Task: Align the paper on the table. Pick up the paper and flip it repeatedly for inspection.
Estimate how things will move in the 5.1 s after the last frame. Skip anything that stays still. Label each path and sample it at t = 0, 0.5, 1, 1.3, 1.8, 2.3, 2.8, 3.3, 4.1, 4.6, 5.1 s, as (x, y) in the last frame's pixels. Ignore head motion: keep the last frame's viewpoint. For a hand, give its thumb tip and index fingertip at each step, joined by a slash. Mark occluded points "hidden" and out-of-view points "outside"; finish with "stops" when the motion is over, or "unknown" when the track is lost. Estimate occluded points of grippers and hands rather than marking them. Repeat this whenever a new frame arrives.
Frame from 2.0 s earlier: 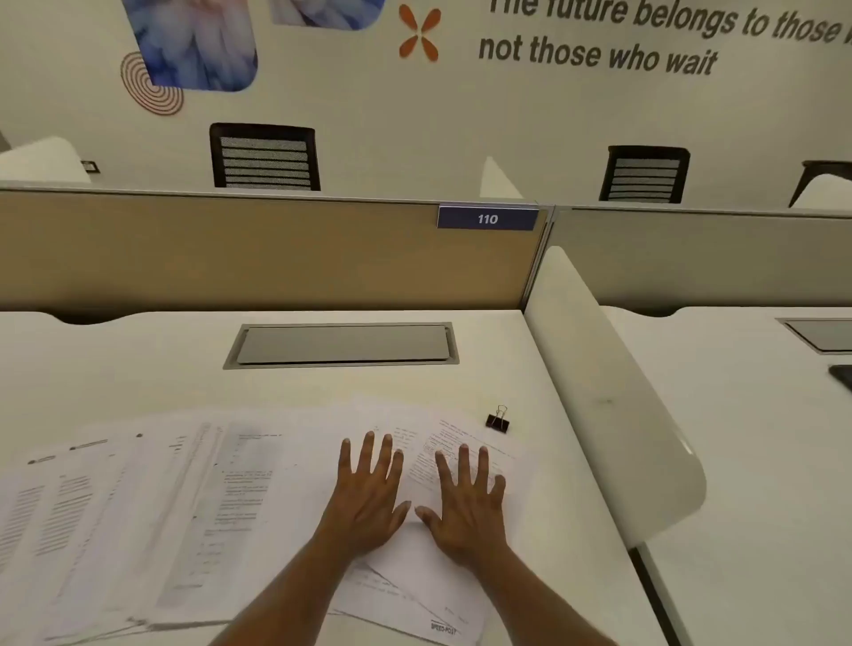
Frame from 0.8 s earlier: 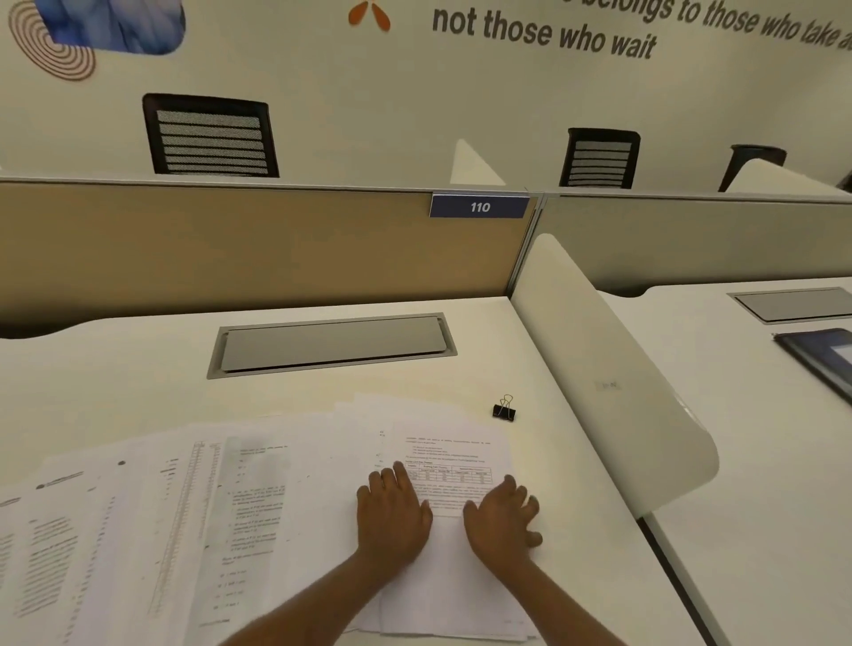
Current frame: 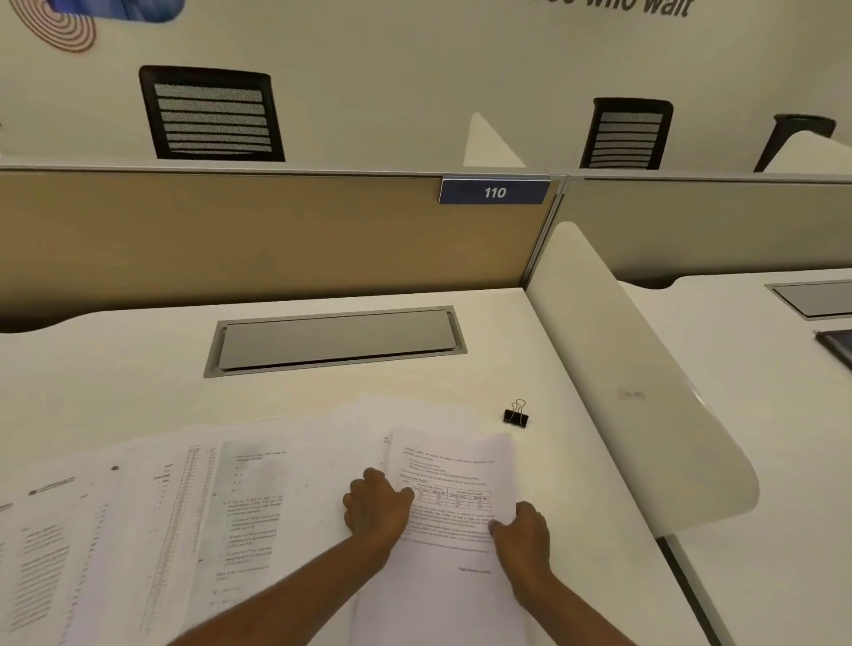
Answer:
stack of printed paper sheets: (443, 533) (437, 522) (416, 525) (417, 528) (419, 527) (413, 522) (406, 524) (395, 524) (371, 523) (374, 524) (379, 515)
left hand: (409, 487)/(382, 481) (384, 478)/(376, 472) (371, 477)/(364, 469) (380, 479)/(362, 461) (386, 476)/(370, 466) (380, 476)/(354, 463) (372, 470)/(341, 457) (349, 487)/(344, 474) (331, 483)/(298, 472) (344, 501)/(344, 474) (345, 491)/(341, 461)
right hand: (492, 523)/(502, 519) (484, 506)/(486, 496) (465, 507)/(478, 501) (463, 509)/(482, 492) (466, 510)/(482, 491) (456, 502)/(475, 485) (445, 503)/(468, 481) (441, 501)/(449, 485) (421, 501)/(435, 486) (420, 501)/(437, 479) (416, 499)/(408, 470)

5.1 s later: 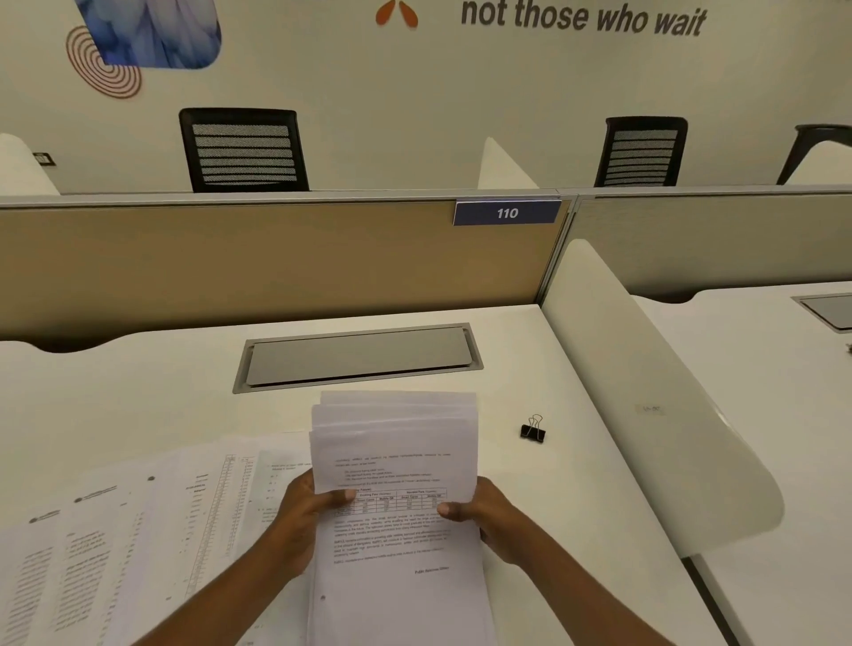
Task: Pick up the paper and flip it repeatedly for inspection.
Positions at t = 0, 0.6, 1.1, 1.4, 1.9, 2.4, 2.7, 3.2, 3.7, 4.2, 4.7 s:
stack of printed paper sheets: (397, 526) (407, 454) (403, 451) (405, 448) (406, 453) (409, 450) (408, 452) (406, 446) (405, 449) (393, 462) (340, 530)
left hand: (364, 501)/(360, 473) (370, 444)/(365, 410) (369, 460)/(363, 433) (371, 452)/(361, 433) (350, 409)/(350, 399) (335, 350)/(341, 384) (322, 363)/(339, 386) (384, 449)/(374, 428) (379, 461)/(368, 446) (357, 471)/(345, 466) (278, 532)/(278, 525)
right hand: (433, 510)/(425, 483) (442, 448)/(450, 426) (446, 468)/(448, 446) (445, 471)/(445, 453) (447, 481)/(447, 463) (447, 483)/(447, 464) (446, 482)/(446, 462) (441, 480)/(444, 460) (440, 486)/(446, 466) (434, 487)/(435, 467) (385, 537)/(385, 523)

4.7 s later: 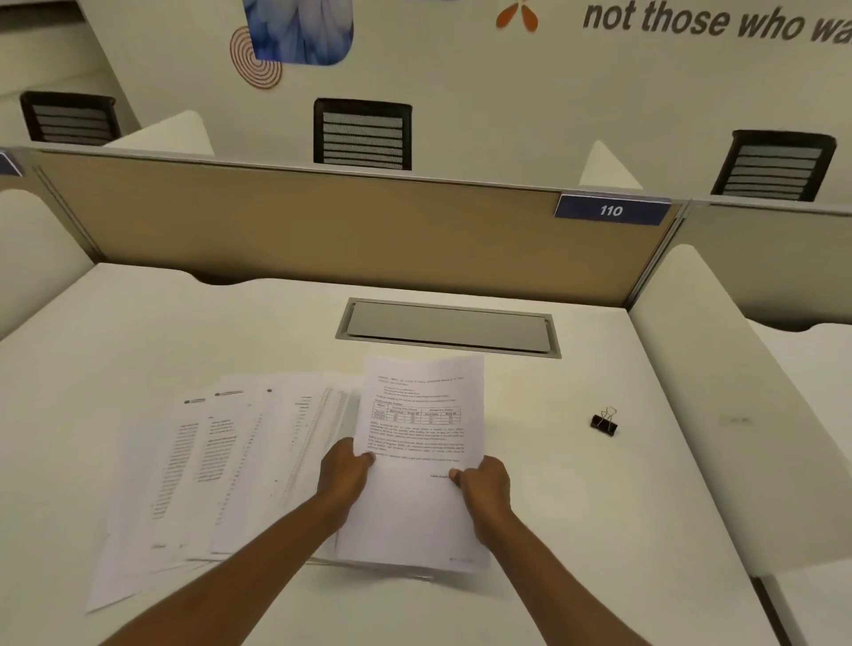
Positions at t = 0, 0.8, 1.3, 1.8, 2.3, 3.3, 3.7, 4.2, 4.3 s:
stack of printed paper sheets: (418, 459) (390, 472) (383, 465) (374, 466) (371, 465) (358, 458) (351, 456) (337, 455) (331, 459)
left hand: (369, 448)/(368, 443) (339, 456)/(334, 451) (328, 454)/(329, 437) (321, 448)/(319, 438) (328, 448)/(329, 436) (315, 434)/(310, 424) (310, 442)/(302, 432) (298, 453)/(288, 449) (289, 452)/(277, 449)
right hand: (455, 475)/(456, 464) (425, 486)/(443, 485) (434, 478)/(451, 453) (429, 473)/(429, 455) (417, 472)/(426, 455) (396, 464)/(405, 452) (397, 463)/(411, 444) (380, 455)/(379, 437) (375, 457)/(373, 443)

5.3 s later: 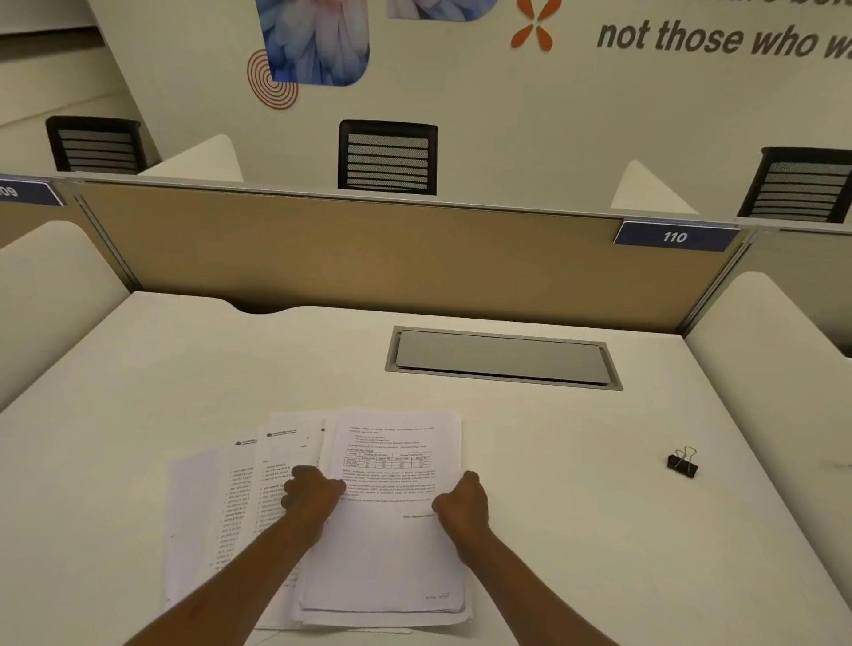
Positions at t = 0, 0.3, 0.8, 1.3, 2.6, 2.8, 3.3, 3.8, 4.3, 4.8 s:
stack of printed paper sheets: (387, 512) (382, 511) (376, 509) (369, 508) (408, 487) (431, 463) (475, 462) (485, 453) stops
left hand: (344, 490)/(315, 486) (340, 491)/(330, 480) (328, 474)/(318, 465) (339, 483)/(316, 478) (374, 479)/(376, 451) (390, 465)/(394, 431) (439, 467)/(435, 424) (450, 435)/(439, 406) (443, 407)/(433, 394) (442, 420)/(435, 401)
right hand: (443, 507)/(451, 488) (428, 506)/(434, 493) (429, 504)/(430, 492) (424, 506)/(431, 490) (467, 489)/(460, 470) (486, 477)/(491, 451) (525, 477)/(530, 446) (538, 470)/(543, 434) (524, 464)/(528, 436) (526, 469)/(532, 445)

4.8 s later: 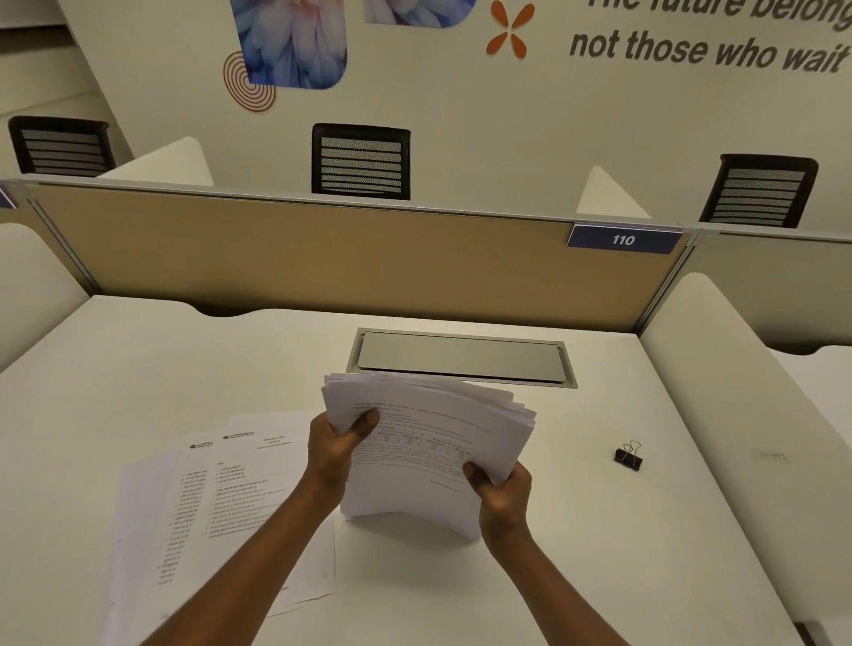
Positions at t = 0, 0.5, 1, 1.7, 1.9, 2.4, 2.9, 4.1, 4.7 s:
stack of printed paper sheets: (419, 453) (420, 448) (424, 450) (425, 450) (426, 449) (426, 445) (430, 444) (440, 459) (434, 456)
left hand: (378, 417)/(376, 400) (391, 434)/(381, 418) (375, 382)/(366, 378) (356, 366)/(363, 371) (351, 362)/(367, 373) (402, 434)/(390, 417) (400, 436)/(389, 426) (412, 453)/(394, 448) (405, 459)/(390, 449)
right hand: (463, 463)/(470, 440) (457, 468)/(461, 448) (461, 477)/(465, 455) (460, 475)/(466, 451) (461, 475)/(465, 453) (458, 477)/(463, 451) (463, 474)/(466, 457) (473, 486)/(479, 477) (473, 487)/(476, 473)

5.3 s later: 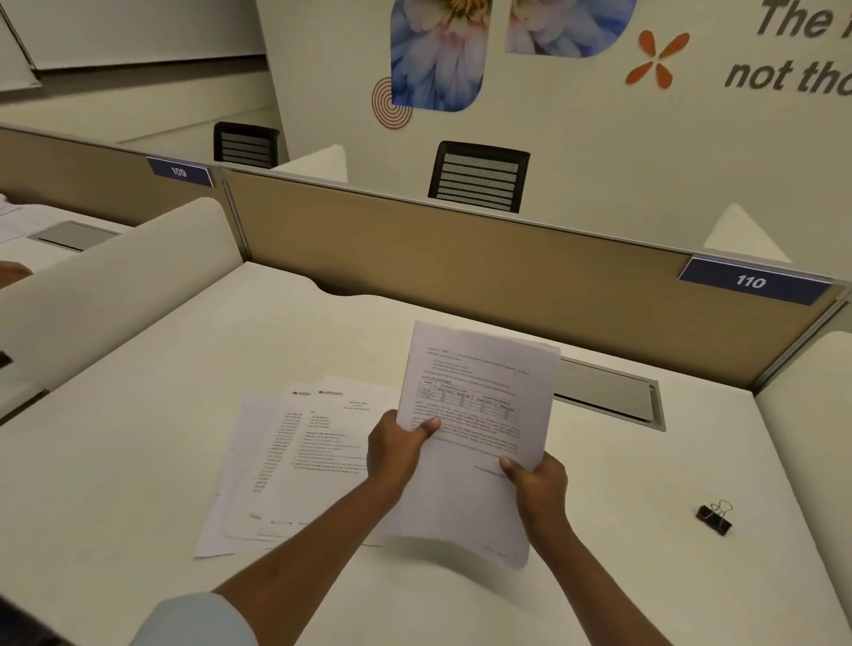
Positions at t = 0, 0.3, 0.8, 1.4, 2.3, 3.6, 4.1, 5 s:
stack of printed paper sheets: (469, 440) (411, 440) (356, 443) (352, 456) (344, 446) (336, 445) (323, 445) (304, 437)
left hand: (438, 415)/(416, 415) (363, 408)/(355, 410) (317, 421)/(311, 426) (317, 430)/(307, 431) (311, 416)/(310, 415) (303, 417)/(305, 409) (282, 425)/(283, 418) (261, 416)/(258, 398)
right hand: (503, 463)/(506, 450) (447, 453)/(448, 440) (386, 451)/(387, 437) (388, 457)/(389, 458) (380, 442)/(374, 441) (368, 450)/(375, 435) (358, 446)/(365, 433) (338, 435)/(350, 404)

